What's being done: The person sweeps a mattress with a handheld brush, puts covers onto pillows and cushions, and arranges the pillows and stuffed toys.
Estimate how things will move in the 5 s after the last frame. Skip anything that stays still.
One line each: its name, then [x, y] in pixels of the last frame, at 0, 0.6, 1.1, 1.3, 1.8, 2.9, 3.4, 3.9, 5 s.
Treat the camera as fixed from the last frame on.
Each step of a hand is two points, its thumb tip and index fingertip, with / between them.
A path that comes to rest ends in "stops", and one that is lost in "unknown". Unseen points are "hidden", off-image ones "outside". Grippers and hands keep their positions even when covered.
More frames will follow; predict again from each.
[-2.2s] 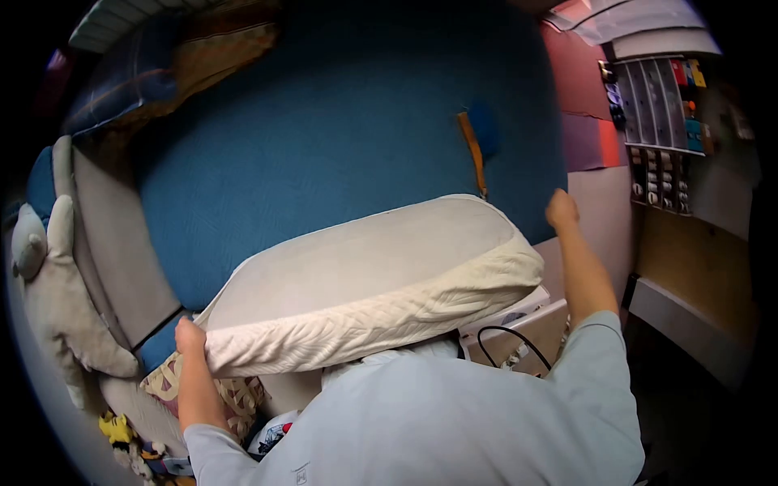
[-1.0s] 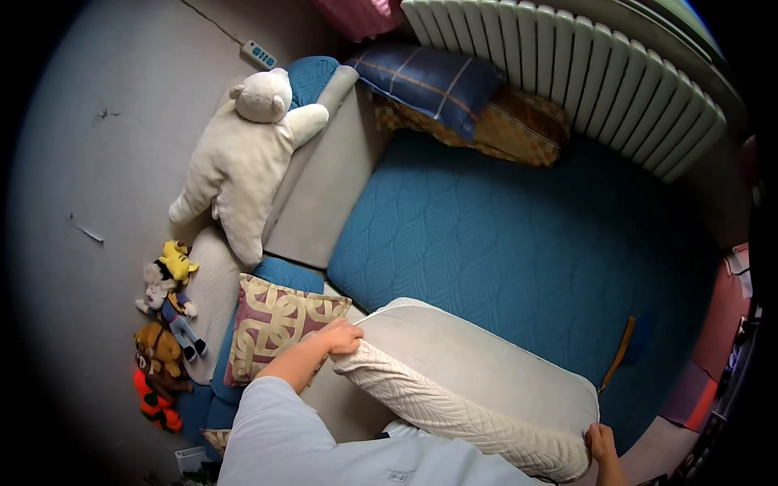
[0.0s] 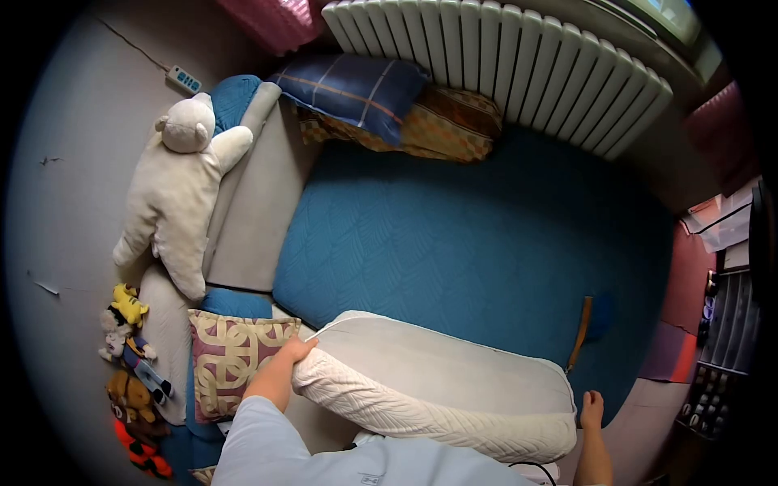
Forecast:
long cushion with white quilted cover: [438, 383] [439, 388] [450, 341] [447, 323] [442, 320] [315, 225] [292, 218] [291, 214] [306, 222]
left hand: [315, 340]/[296, 334] [322, 345]/[314, 340] [294, 340]/[302, 346] [324, 362]/[306, 334] [414, 374]/[388, 325] [229, 296]/[227, 290] [230, 245]/[212, 240] [229, 263]/[220, 258] [231, 259]/[213, 257]
right hand: [584, 393]/[587, 392] [578, 401]/[578, 403] [594, 291]/[595, 286] [549, 302]/[565, 278] [466, 360]/[466, 308] [281, 208]/[273, 197] [259, 182]/[255, 159] [256, 156]/[265, 138] [248, 161]/[251, 141]

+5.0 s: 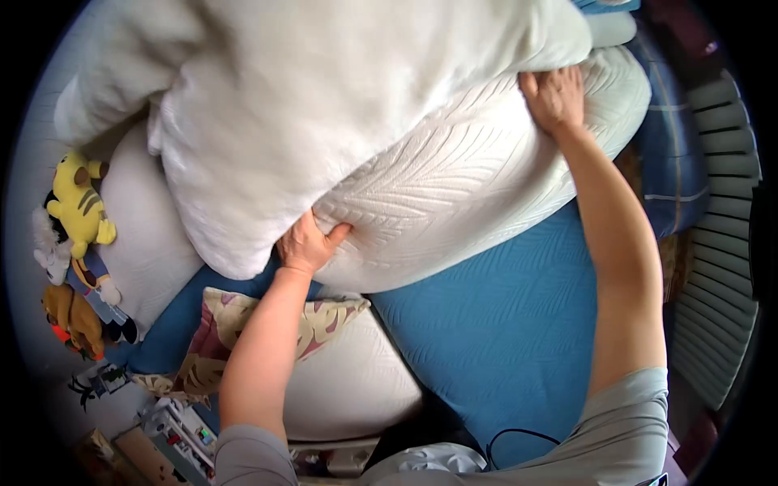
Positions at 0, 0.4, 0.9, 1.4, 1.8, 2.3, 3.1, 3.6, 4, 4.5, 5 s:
white plush polar bear: [316, 91] [316, 91] [316, 91] [431, 78] [572, 306] [529, 306] [524, 315] stops
long cushion with blue quilted cover: [608, 10] [608, 10] [608, 10] [608, 10] [608, 10] [391, 9] [397, 16] [421, 27] [417, 35] [403, 41] [399, 41]
left hand: [352, 226]/[305, 185] [340, 271]/[296, 220] [303, 280]/[246, 241] [279, 339]/[245, 309] [260, 220]/[233, 193] [265, 173]/[263, 173] [194, 216]/[211, 190] [223, 193]/[226, 194] [223, 189]/[219, 194] [251, 221]/[250, 224] [264, 203]/[247, 206]
right hand: [521, 70]/[549, 46] [466, 155]/[486, 104] [479, 32]/[472, 54] [695, 308]/[674, 215] [630, 371]/[630, 348] [576, 323]/[584, 338] [609, 0]/[591, 1] [641, 13]/[636, 13] [616, 31]/[615, 38] [620, 46]/[613, 45] [609, 37]/[610, 39]

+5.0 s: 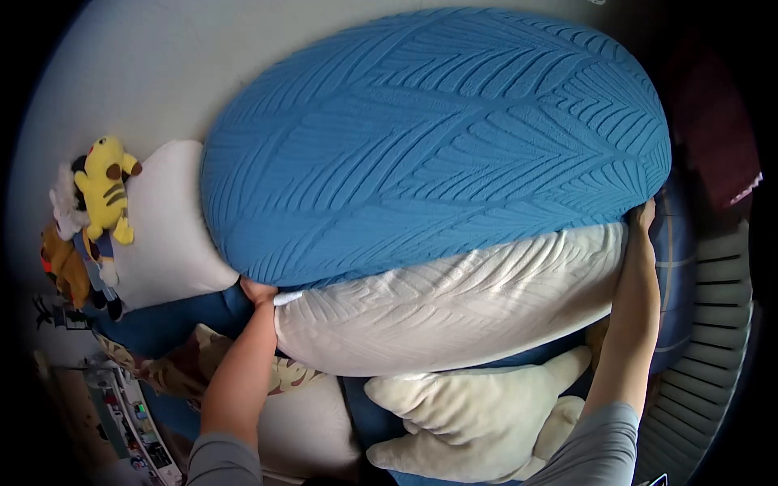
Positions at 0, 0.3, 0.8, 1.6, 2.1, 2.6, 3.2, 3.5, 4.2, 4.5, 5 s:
long cushion with white quilted cover: [456, 304] [456, 304] [456, 304] [436, 299] [438, 318] [446, 315] [446, 309] [447, 307] [468, 294] stops
long cushion with blue quilted cover: [438, 146] [428, 142] [428, 145] [426, 134] [426, 134] [426, 134] [426, 134] [426, 134] [436, 141] [448, 133] [460, 139]
left hand: [271, 260]/[256, 255] [269, 254]/[261, 251] [268, 255]/[261, 251] [302, 306]/[297, 290] [310, 346]/[310, 333] [307, 352]/[307, 339] [283, 282]/[289, 283] [284, 288]/[286, 280] [258, 294]/[253, 286] [361, 228]/[355, 161] [374, 211]/[366, 149]
right hand: [635, 184]/[636, 183] [613, 203]/[614, 192] [550, 207]/[549, 212] [539, 209]/[535, 210] [458, 277]/[465, 268] [308, 300]/[323, 280] [491, 220]/[488, 223] [495, 235]/[490, 232] [483, 232]/[494, 218] [576, 203]/[562, 206] [644, 191]/[630, 194]

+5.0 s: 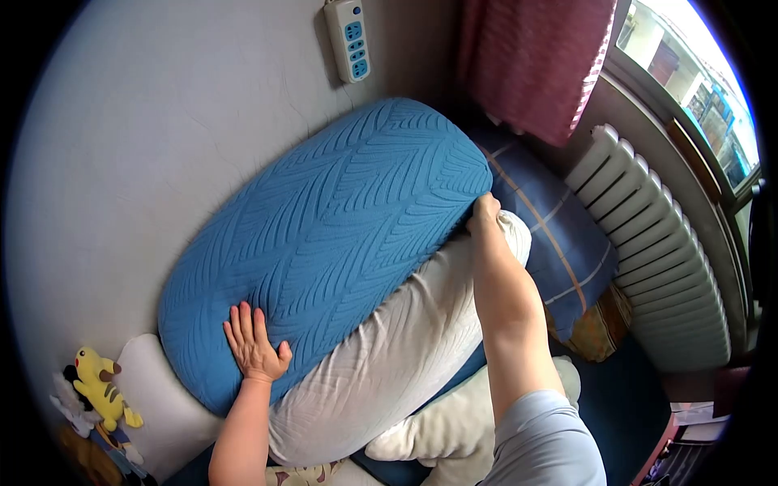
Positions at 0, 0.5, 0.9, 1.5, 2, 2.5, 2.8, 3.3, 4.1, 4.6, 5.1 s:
left hand: [282, 339]/[256, 307] [284, 340]/[256, 308] [284, 340]/[256, 306] [283, 340]/[258, 307] [281, 340]/[256, 306] [298, 360]/[272, 324] [408, 448]/[399, 423] outside [399, 406]/[380, 374] [324, 302]/[282, 258] [327, 289]/[283, 252]
right hand: [483, 189]/[476, 197] [469, 192]/[468, 193] [439, 144]/[441, 123] [424, 130]/[427, 129] [350, 188]/[352, 185] [383, 383]/[383, 386] [484, 480]/[481, 479] outside [591, 395]/[589, 385] [453, 268]/[458, 231] [394, 210]/[396, 170]

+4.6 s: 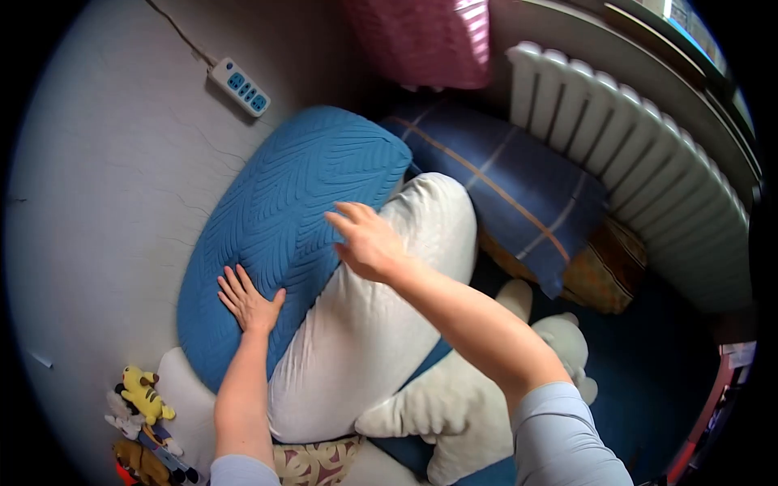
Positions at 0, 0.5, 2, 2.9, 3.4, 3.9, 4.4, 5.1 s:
white plush polar bear: [468, 401] [468, 401] [468, 401] [468, 401] [468, 401] [492, 392] [518, 441] [509, 395]
blue plaid pillow: [504, 188] [504, 188] [505, 457] [562, 478] stops
left hand: [277, 294]/[234, 266] [278, 283]/[235, 261] [445, 485]/[439, 468] [526, 483]/[494, 471] [514, 479]/[486, 472] [474, 420]/[454, 420] [497, 470]/[501, 453] [478, 419]/[447, 403]
right hand: [339, 244]/[332, 211] [293, 209]/[286, 177] outside outside/[608, 473] outside/[605, 467] outside/[603, 465] [579, 480]/[602, 460] [553, 444]/[566, 426]

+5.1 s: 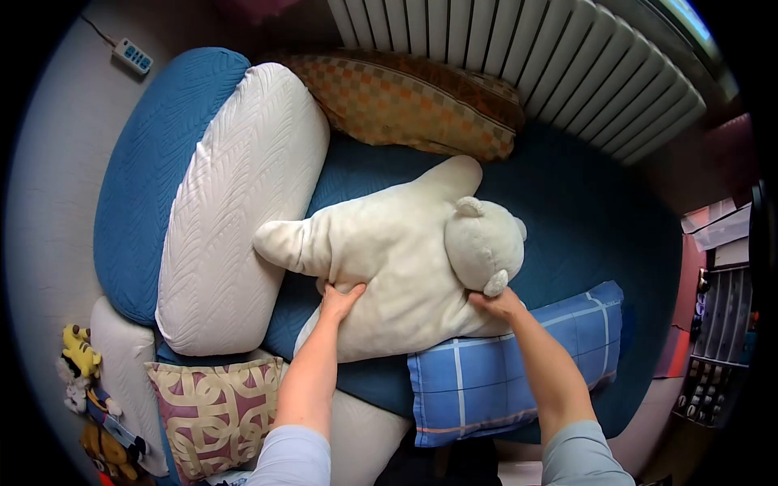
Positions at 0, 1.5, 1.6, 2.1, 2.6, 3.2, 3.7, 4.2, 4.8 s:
white plush polar bear: [401, 261] [416, 247] stops
blue plaid pillow: [511, 371] [532, 369] [550, 379] [509, 395] [516, 390] [519, 385] [509, 384] [503, 379] [515, 383]
left hand: [363, 288]/[332, 281] [456, 396]/[448, 384] [457, 423]/[450, 395] [422, 419]/[418, 401] [443, 376]/[433, 360] [500, 386]/[495, 387] [431, 400]/[425, 396] [459, 411]/[453, 413] [461, 414]/[458, 413]
right hand: [471, 303]/[486, 286] [607, 352]/[613, 344] [624, 373]/[626, 362] [598, 422]/[590, 422] [532, 402]/[537, 379] [462, 375]/[461, 355] [461, 371]/[465, 354] [455, 415]/[445, 392] [487, 406]/[480, 389]

